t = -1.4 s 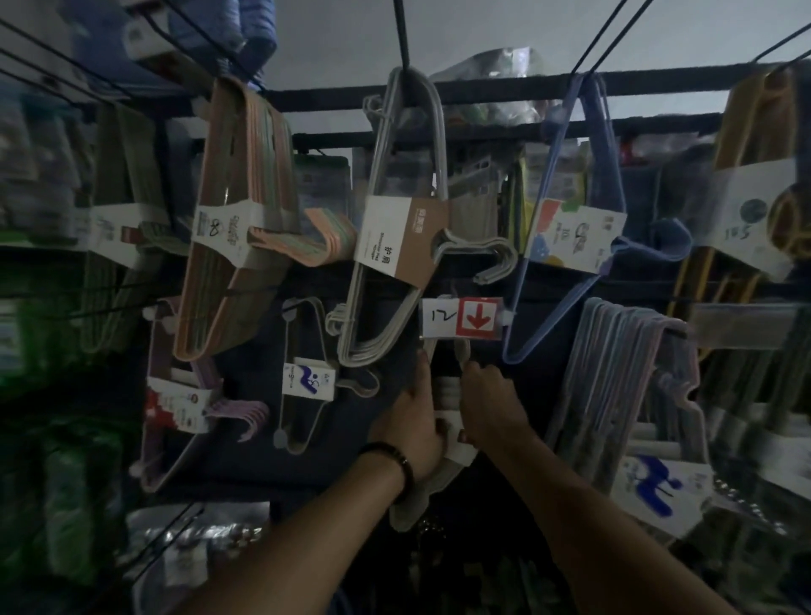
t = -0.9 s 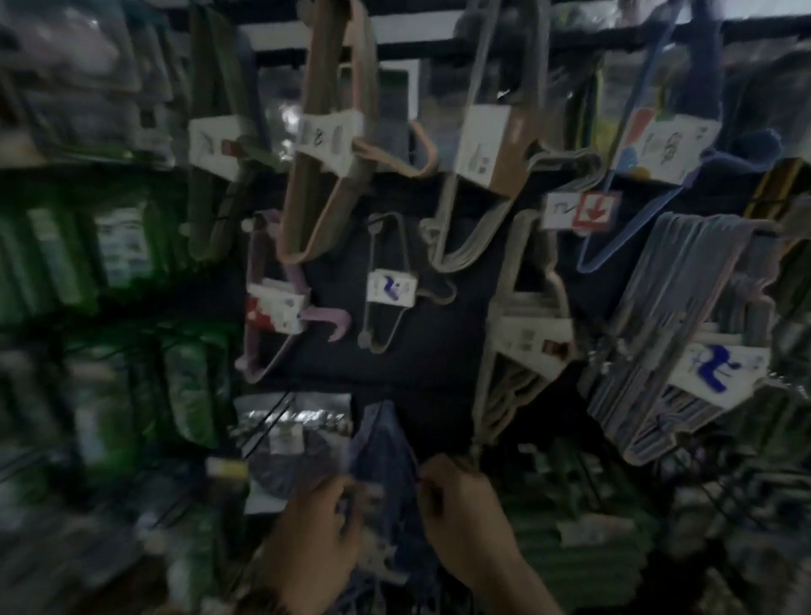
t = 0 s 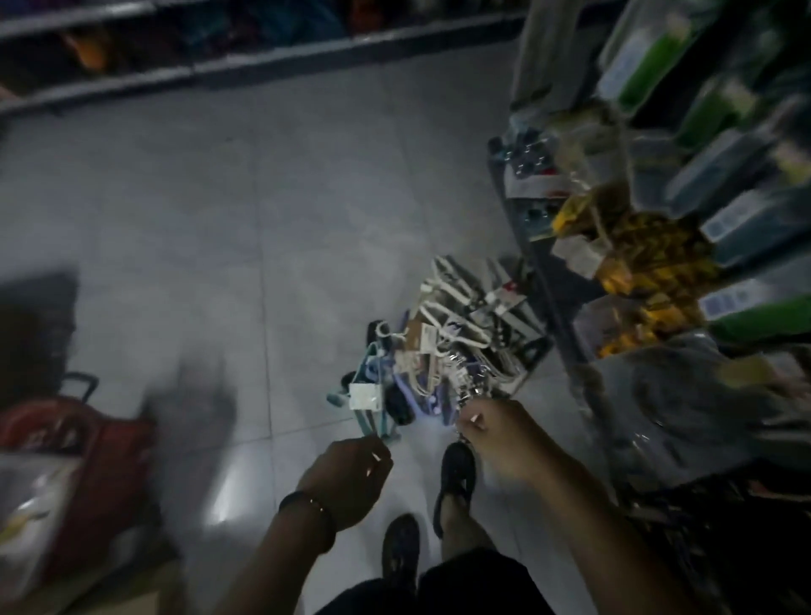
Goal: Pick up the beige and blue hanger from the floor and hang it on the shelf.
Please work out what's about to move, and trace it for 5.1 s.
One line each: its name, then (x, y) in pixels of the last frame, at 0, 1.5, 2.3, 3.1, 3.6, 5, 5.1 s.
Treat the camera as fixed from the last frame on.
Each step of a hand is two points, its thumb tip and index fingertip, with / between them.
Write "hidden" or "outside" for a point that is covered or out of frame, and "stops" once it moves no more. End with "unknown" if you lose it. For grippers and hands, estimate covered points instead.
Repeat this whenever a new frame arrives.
beige hanger bundle with brown and white label: (419, 340) (387, 330) (364, 372) (351, 378) (356, 388) (500, 36) outside
turquoise hanger bundle: (366, 396) (366, 396) (366, 396) (366, 396) (369, 399) (556, 12) outside
left hand: (389, 456)/(388, 464) (388, 360)/(394, 370) (365, 415)/(369, 409) (346, 388)/(350, 391) (361, 391)/(365, 400) outside outside
right hand: (459, 422)/(473, 437) (397, 367)/(403, 375) (377, 376)/(384, 379) (362, 376)/(370, 379) (366, 387)/(373, 387) (542, 43)/outside outside

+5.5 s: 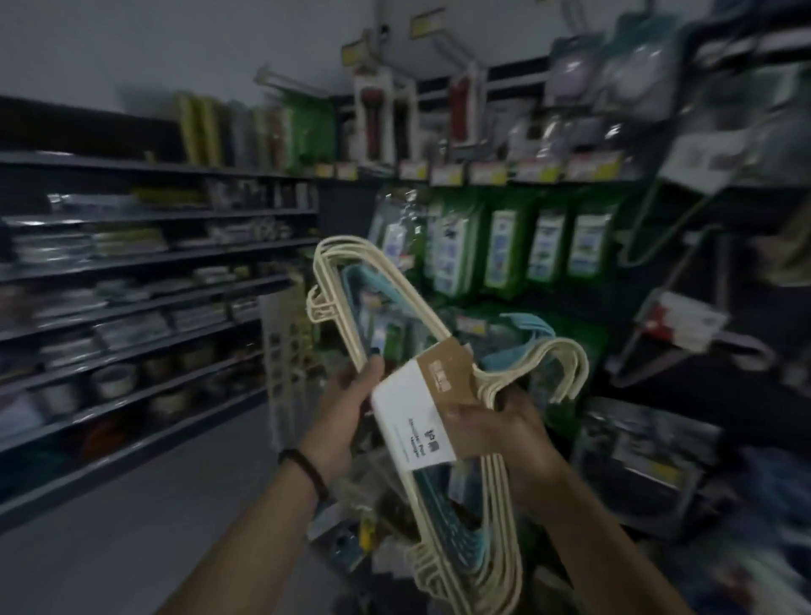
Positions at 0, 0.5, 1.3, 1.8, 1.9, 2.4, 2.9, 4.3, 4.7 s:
beige hanger bundle with brown and white label: (431, 406) (696, 453) outside hidden hidden outside outside outside outside
turquoise hanger bundle: (424, 412) (726, 438) outside outside outside outside outside outside outside
left hand: (395, 351)/(394, 369) (679, 371)/(620, 357) outside outside outside outside outside outside outside
right hand: (448, 415)/(455, 382) (805, 408)/outside outside unknown

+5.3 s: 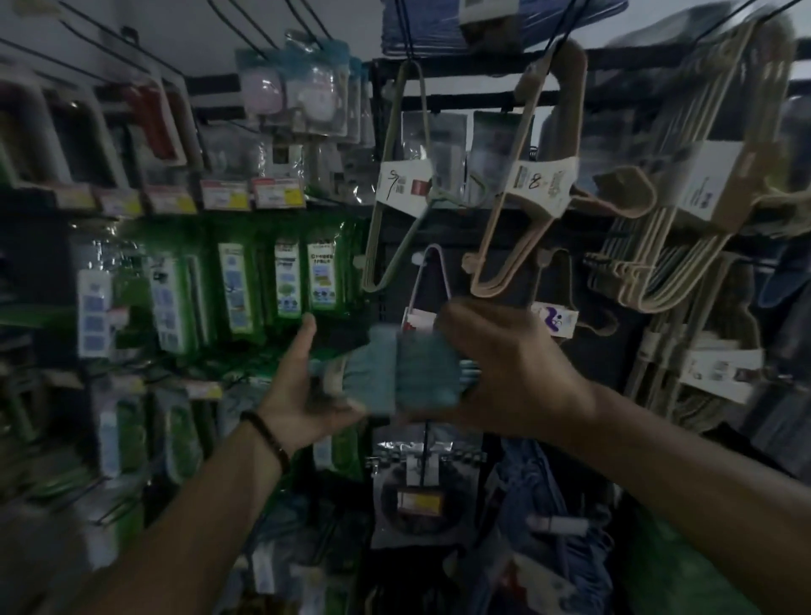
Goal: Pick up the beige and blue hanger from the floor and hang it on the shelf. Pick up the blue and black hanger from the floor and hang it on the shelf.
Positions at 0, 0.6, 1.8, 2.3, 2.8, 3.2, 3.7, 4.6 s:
turquoise hanger bundle: (399, 372) (400, 407) (418, 337) (426, 340) stops
left hand: (325, 322)/(379, 367) (356, 353)/(327, 305) (424, 355)/(422, 342) (326, 572)/(333, 568) outside outside outside outside
right hand: (399, 397)/(437, 340) (396, 351)/(414, 333) (447, 319)/(461, 296) (370, 486)/(376, 463) outside outside outside outside

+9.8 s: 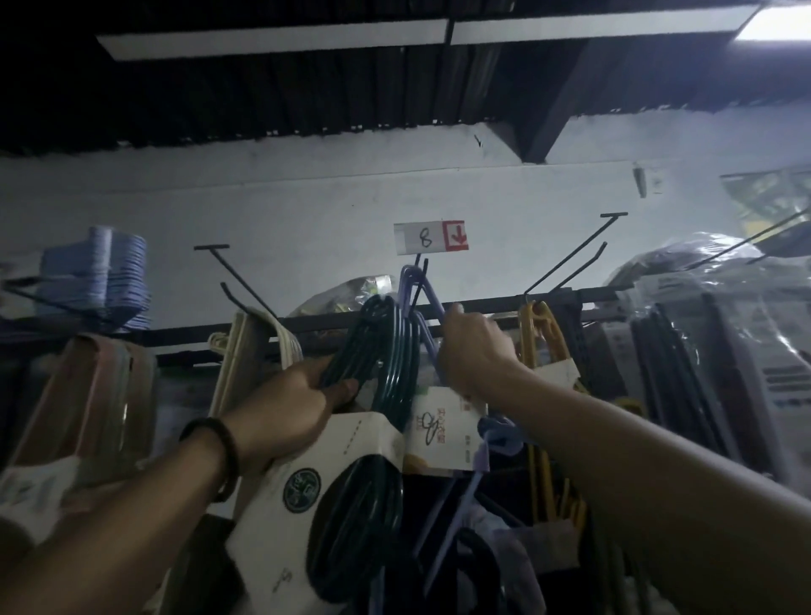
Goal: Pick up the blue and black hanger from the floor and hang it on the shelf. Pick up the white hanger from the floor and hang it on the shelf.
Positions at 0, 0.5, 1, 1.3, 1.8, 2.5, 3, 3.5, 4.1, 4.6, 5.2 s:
blue hanger bundle with colorful label: (444, 431) (430, 444) (427, 435) (427, 435) (427, 435) (427, 435) (427, 435) (427, 435) hidden hidden hidden
dark green-black hanger bundle: (327, 501) (319, 510) (538, 489) (661, 445) (653, 401) (582, 410) (600, 412) hidden hidden hidden hidden
left hand: (357, 377)/(372, 376) (330, 376)/(341, 383) (512, 343)/(515, 363) (595, 334)/(592, 326) (639, 304)/(608, 275) (556, 385)/(558, 331) (578, 388)/(550, 362) outside unknown
right hand: (452, 347)/(457, 328) (436, 357)/(455, 346) (511, 366)/(536, 380) (621, 319)/(649, 320) (649, 294)/(659, 286) (583, 352)/(577, 321) (592, 341)/(594, 327) outside unknown

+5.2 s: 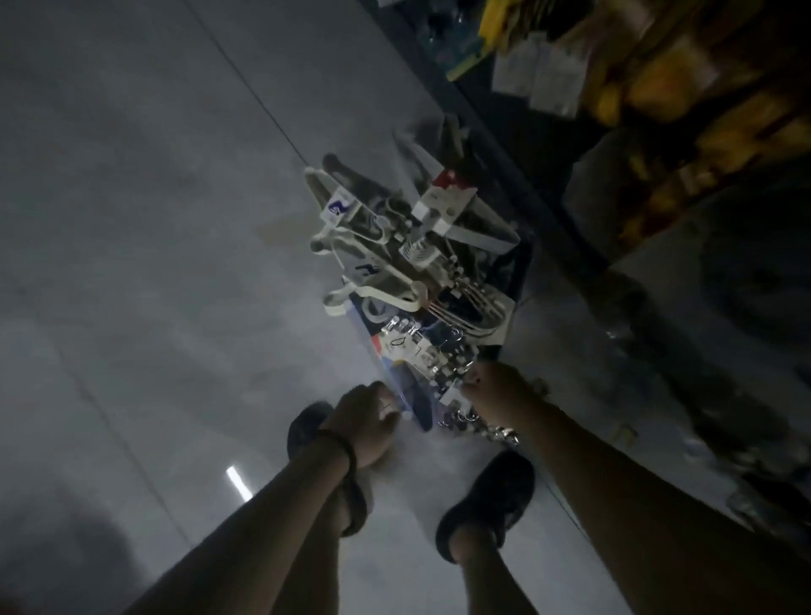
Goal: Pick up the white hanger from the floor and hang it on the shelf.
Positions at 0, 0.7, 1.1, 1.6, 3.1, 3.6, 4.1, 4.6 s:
small white hanger bundle with blue logo: (367, 271) (359, 295) (345, 329) (354, 341) (464, 476) hidden hidden hidden
small white hanger bundle with blue logo: (338, 208) (338, 208) (338, 208) (340, 215) (462, 350) hidden hidden hidden
left hand: (398, 410)/(394, 397) (356, 335)/(346, 331) (333, 355)/(330, 352) (346, 364)/(343, 361) (463, 414)/(436, 423) unknown
right hand: (460, 385)/(465, 385) (400, 326)/(403, 313) (384, 276)/(378, 254) (363, 257)/(372, 253) (485, 448)/(525, 362) unknown

